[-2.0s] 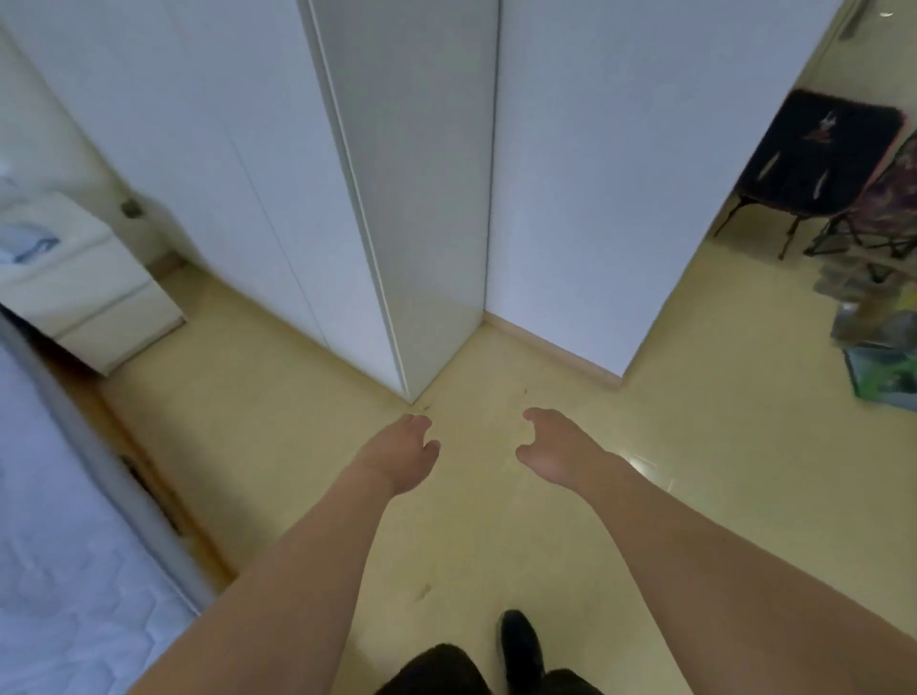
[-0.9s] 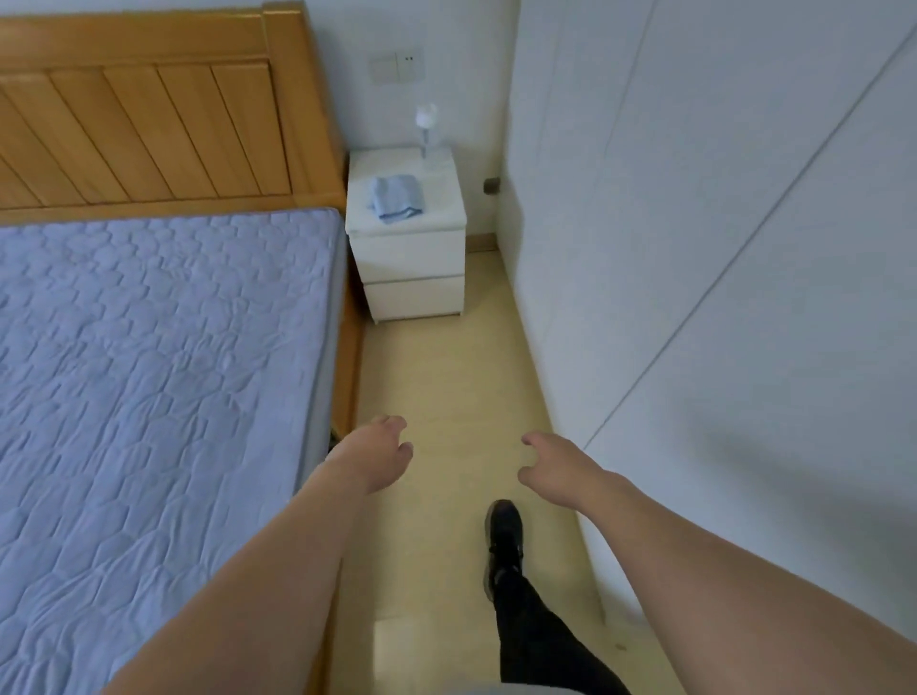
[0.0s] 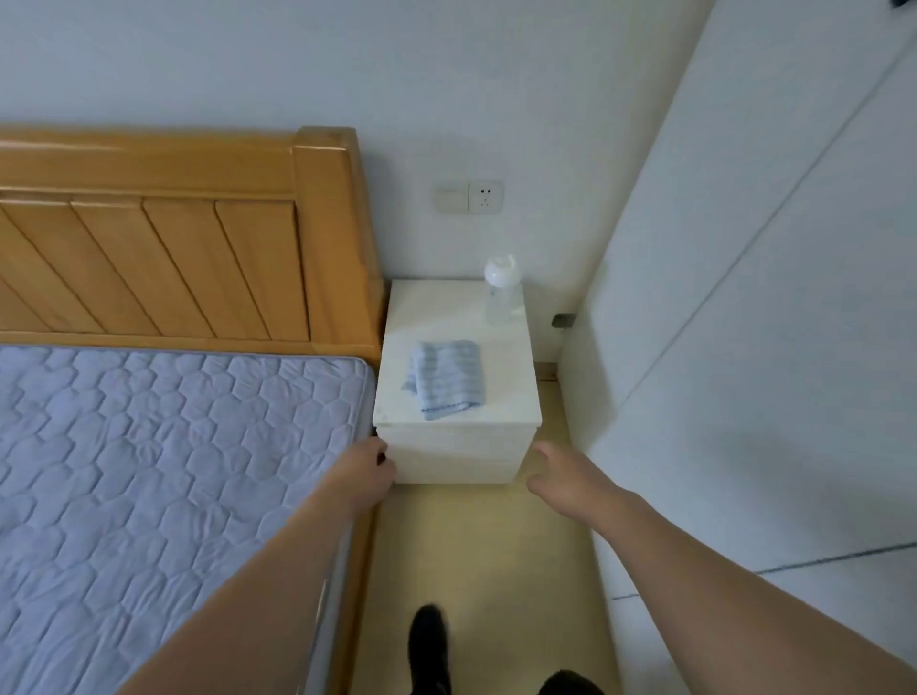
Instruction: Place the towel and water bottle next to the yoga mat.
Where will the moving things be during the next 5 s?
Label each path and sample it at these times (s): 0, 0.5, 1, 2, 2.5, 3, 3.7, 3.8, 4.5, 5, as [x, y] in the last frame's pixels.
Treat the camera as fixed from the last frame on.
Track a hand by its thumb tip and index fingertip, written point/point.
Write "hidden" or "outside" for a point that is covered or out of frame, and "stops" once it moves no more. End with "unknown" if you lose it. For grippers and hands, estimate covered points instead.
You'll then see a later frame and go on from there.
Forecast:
blue striped towel: [446, 378] [446, 378] [446, 378] [442, 353] [386, 454] outside hidden hidden hidden hidden
clear water bottle with white lid: [500, 288] [500, 288] [500, 288] [486, 289] [409, 370] outside hidden hidden hidden hidden
left hand: [390, 458]/[391, 461] [438, 303]/[424, 308] [432, 325]/[419, 329] [435, 330]/[426, 331] [370, 426]/[347, 429] outside unknown
right hand: [533, 476]/[531, 438] [527, 284]/[535, 265] [492, 274]/[505, 238] [486, 290]/[477, 264] [416, 369]/[379, 338] outside unknown

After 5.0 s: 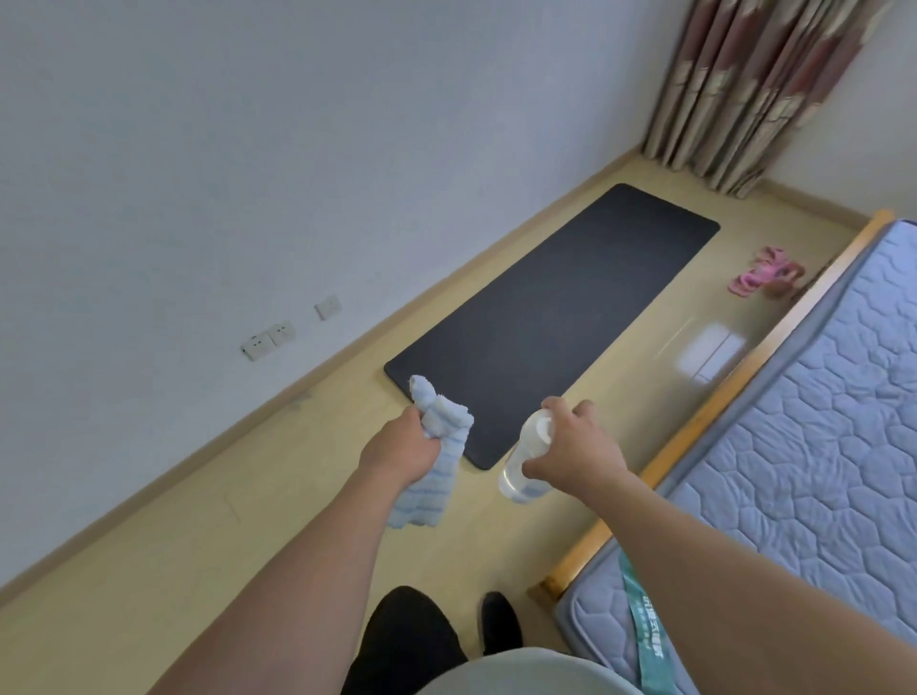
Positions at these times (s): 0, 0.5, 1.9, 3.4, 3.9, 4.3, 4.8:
blue striped towel: [434, 461] [411, 338] [716, 174] [902, 48] [894, 38] [886, 13] [874, 8]
clear water bottle with white lid: [529, 457] [500, 344] [774, 208] outside outside outside outside
left hand: [437, 423]/[433, 437] [424, 301]/[421, 330] [723, 169]/[718, 181] [899, 51]/[899, 56] [893, 37]/[887, 44] [882, 17]/[884, 19] [874, 2]/[866, 18]
right hand: [525, 465]/[544, 404] [497, 347]/[527, 308] [766, 206]/[803, 195] outside outside outside outside

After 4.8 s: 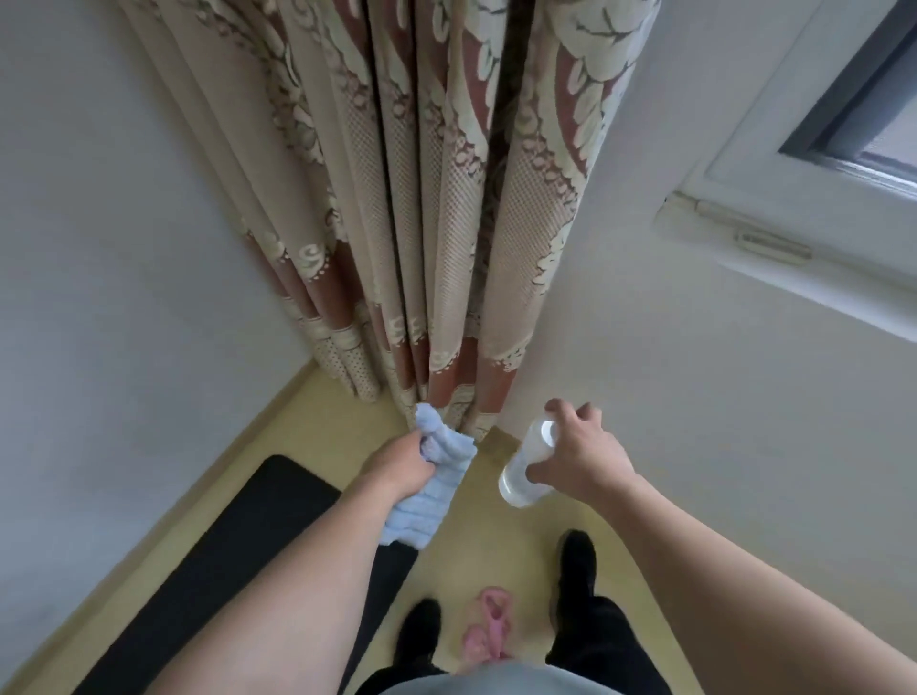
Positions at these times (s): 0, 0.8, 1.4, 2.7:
blue striped towel: [433, 481] [420, 502] [348, 494] [344, 445]
clear water bottle with white lid: [530, 463] [471, 414] [370, 414] [293, 414]
left hand: [438, 448]/[440, 460] [391, 486]/[406, 485] [311, 486]/[312, 495] [326, 444]/[330, 446]
right hand: [531, 470]/[548, 410] [483, 430]/[446, 374] [383, 427]/[345, 390] [289, 419]/[276, 397]

